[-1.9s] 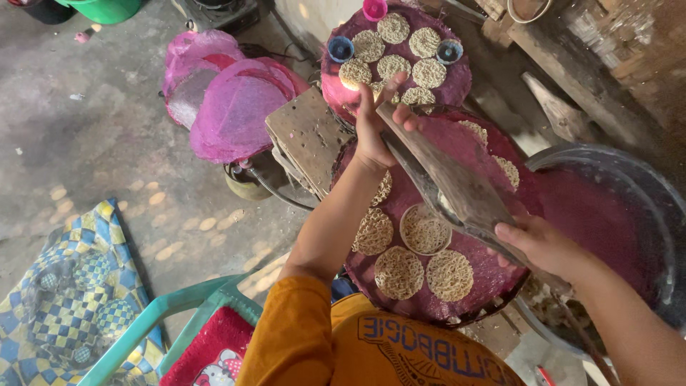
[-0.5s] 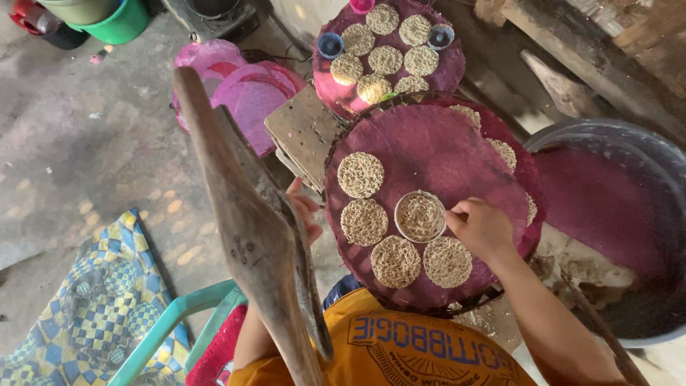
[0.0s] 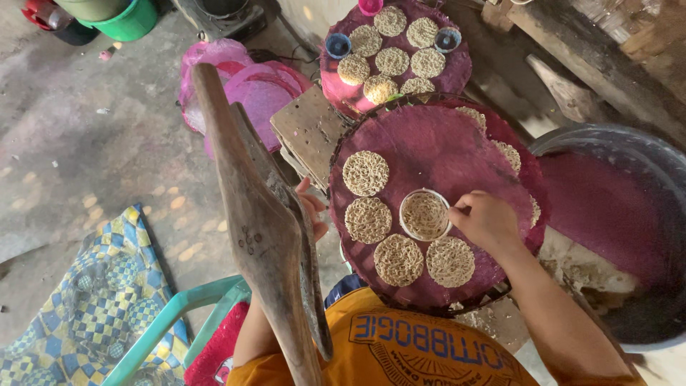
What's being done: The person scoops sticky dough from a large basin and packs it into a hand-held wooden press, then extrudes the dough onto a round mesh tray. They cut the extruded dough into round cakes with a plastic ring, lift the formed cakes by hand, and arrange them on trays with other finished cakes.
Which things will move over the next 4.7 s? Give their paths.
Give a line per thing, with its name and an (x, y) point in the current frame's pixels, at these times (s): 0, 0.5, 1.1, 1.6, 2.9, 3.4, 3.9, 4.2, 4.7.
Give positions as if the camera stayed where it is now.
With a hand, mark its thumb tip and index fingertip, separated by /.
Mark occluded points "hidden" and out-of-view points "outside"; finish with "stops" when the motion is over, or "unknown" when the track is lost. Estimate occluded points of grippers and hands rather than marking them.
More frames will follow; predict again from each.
wooden press half with white plunger: (257, 231) (258, 226) (258, 228) (295, 215) (446, 149) (450, 132) (473, 130) (479, 127) (505, 167)
wooden press half with dough chamber: (300, 231) (302, 228) (299, 226) (331, 225) (426, 162) (430, 147) (448, 139) (452, 134) (474, 169)
white plastic ring: (424, 214) (434, 180) (416, 166) stops
left hand: (327, 217)/(313, 216) (330, 218)/(314, 217) (328, 220)/(312, 217) (342, 214)/(329, 193) (338, 51)/(378, 42) (355, 36)/(395, 35) (446, 106)/(447, 90) (424, 145)/(424, 122) (477, 177)/(465, 162)
right hand: (451, 213)/(458, 213) (461, 183)/(468, 183) (442, 164)/(450, 162) (440, 164)/(455, 161) (483, 162)/(475, 196) (490, 159)/(484, 173) (502, 159)/(492, 192) (506, 161)/(492, 186) (525, 186)/(533, 162)

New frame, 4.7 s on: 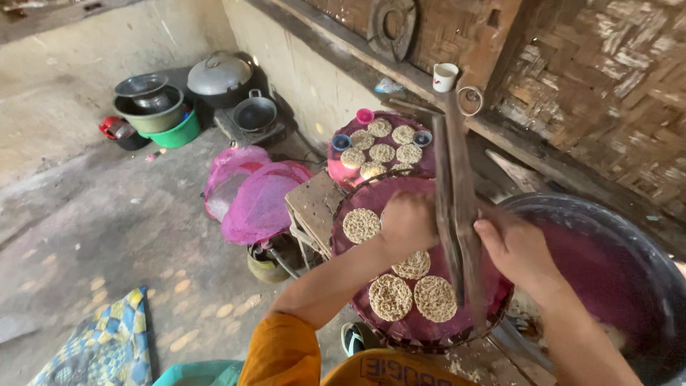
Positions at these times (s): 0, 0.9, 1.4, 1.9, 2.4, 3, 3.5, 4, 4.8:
wooden press half with white plunger: (464, 209) (469, 237) (473, 255) (480, 271) (483, 273) (510, 332) (515, 354) (518, 333) (516, 325)
wooden press half with dough chamber: (444, 214) (436, 254) (349, 219) (389, 245) (397, 253) (489, 283) (554, 321) (543, 293) (532, 283)
long wooden-handled spatula: hidden hidden hidden outside outside outside outside (684, 320) outside
lump of sticky dough: hidden hidden hidden hidden (544, 341) (610, 310) (608, 301) (591, 266) (578, 256)
left hand: (448, 223)/(438, 212) (439, 274)/(460, 222) (394, 249)/(397, 198) (424, 263)/(430, 220) (435, 270)/(440, 233) (498, 308)/(505, 283) (552, 312)/(562, 291) (540, 278)/(535, 266) (538, 270)/(533, 257)

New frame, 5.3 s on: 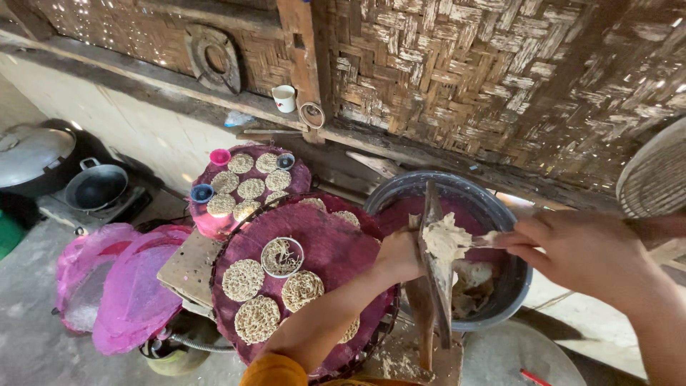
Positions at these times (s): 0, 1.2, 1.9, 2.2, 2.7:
wooden press half with white plunger: (421, 306) (419, 296) (450, 308) (430, 292) (438, 293)
wooden press half with dough chamber: (437, 263) (437, 261) (439, 259) (417, 245) (429, 248)
long wooden-handled spatula: (509, 239) (532, 246) (473, 262) (481, 273) (484, 277)
lump of sticky dough: (446, 239) (444, 236) (444, 233) (421, 221) (432, 225)
left hand: (432, 257)/(427, 243) (433, 256)/(426, 236) (437, 251)/(429, 229) (415, 234)/(410, 220) (424, 231)/(421, 218)
right hand: (513, 251)/(530, 235) (475, 257)/(484, 245) (477, 264)/(473, 267) (495, 285)/(493, 279) (472, 274)/(484, 269)

